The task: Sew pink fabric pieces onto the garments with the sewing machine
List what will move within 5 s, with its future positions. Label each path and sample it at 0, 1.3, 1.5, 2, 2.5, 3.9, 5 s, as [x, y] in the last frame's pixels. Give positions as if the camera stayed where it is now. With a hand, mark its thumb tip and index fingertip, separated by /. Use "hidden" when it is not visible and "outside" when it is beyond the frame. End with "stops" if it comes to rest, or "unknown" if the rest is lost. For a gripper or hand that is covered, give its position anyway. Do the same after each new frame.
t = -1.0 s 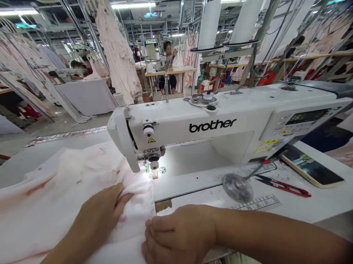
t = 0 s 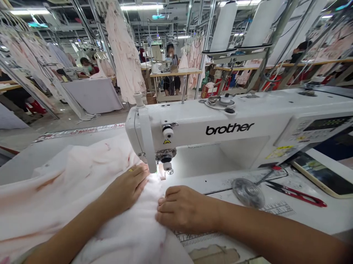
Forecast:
large pink printed garment: [83, 189] [81, 192] [78, 187] [84, 188] [90, 190] [99, 186] [91, 189]
left hand: [145, 180]/[152, 175] [134, 188]/[149, 176] [135, 179]/[150, 169] [148, 194]/[151, 184] [148, 181]/[140, 194] [151, 199]/[157, 195] [148, 199]/[160, 197]

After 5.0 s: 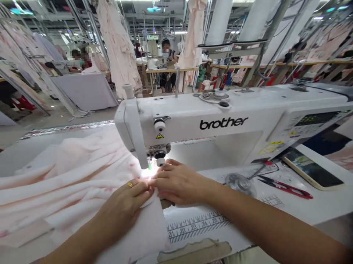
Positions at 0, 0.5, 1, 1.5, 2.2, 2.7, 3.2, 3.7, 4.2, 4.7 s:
large pink printed garment: [80, 187] [73, 185] [70, 183] [69, 182] [73, 182] [70, 179] [68, 179] [69, 178] [71, 178] [70, 175]
left hand: [141, 196]/[154, 193] [141, 184]/[153, 183] [142, 176]/[151, 176] [124, 183]/[140, 174] [139, 204]/[146, 206] [142, 188]/[146, 191] [143, 186]/[149, 188] [148, 188]/[151, 190] [146, 189]/[153, 187] [136, 186]/[151, 183]
right hand: [158, 193]/[153, 188] [156, 185]/[154, 179] [156, 185]/[154, 169] [159, 207]/[156, 203] [164, 219]/[161, 213] [160, 211]/[156, 204] [155, 203]/[156, 195] [158, 203]/[158, 196] [156, 194]/[156, 190] [155, 194]/[154, 189]

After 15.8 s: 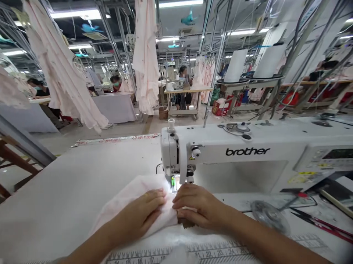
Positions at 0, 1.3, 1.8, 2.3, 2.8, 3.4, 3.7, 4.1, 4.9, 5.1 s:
pink ruffled fabric piece: [132, 202] [140, 187] [139, 191] [140, 184] [138, 181] [139, 180] [137, 178] [137, 178] [114, 220] [111, 212]
left hand: [156, 209]/[166, 200] [163, 194]/[174, 185] [162, 200]/[175, 199] [160, 198]/[176, 198] [161, 191]/[175, 190] [162, 196]/[178, 196] [158, 186]/[173, 183] [159, 186]/[174, 183] [143, 200]/[148, 194] [141, 246]/[140, 245]
right hand: [180, 216]/[174, 215] [181, 207]/[180, 189] [184, 212]/[180, 203] [181, 208]/[178, 194] [183, 203]/[179, 194] [182, 209]/[178, 199] [180, 209]/[179, 195] [181, 202]/[180, 195] [176, 217]/[173, 206] [172, 247]/[172, 227]

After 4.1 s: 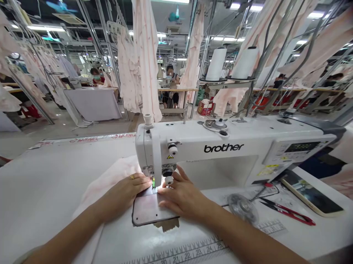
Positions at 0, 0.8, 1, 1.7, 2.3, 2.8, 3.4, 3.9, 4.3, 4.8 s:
pink ruffled fabric piece: [110, 182] [75, 237] [72, 227] [91, 217] [98, 207] [101, 203] [99, 197] [98, 197] [100, 194] [100, 204]
left hand: [138, 188]/[154, 184] [116, 207]/[124, 198] [110, 263]/[109, 261] [141, 197]/[143, 200] [143, 200]/[158, 192] [142, 199]/[156, 194] [143, 199]/[156, 199] [139, 199]/[156, 196] [140, 189]/[153, 185] [110, 174]/[112, 173]
right hand: [160, 204]/[160, 196] [152, 223]/[151, 209] [146, 258]/[148, 234] [156, 209]/[154, 197] [158, 197]/[158, 198] [161, 203]/[160, 204] [159, 210]/[158, 198] [158, 210]/[161, 197] [160, 201]/[163, 187] [161, 198]/[162, 192]

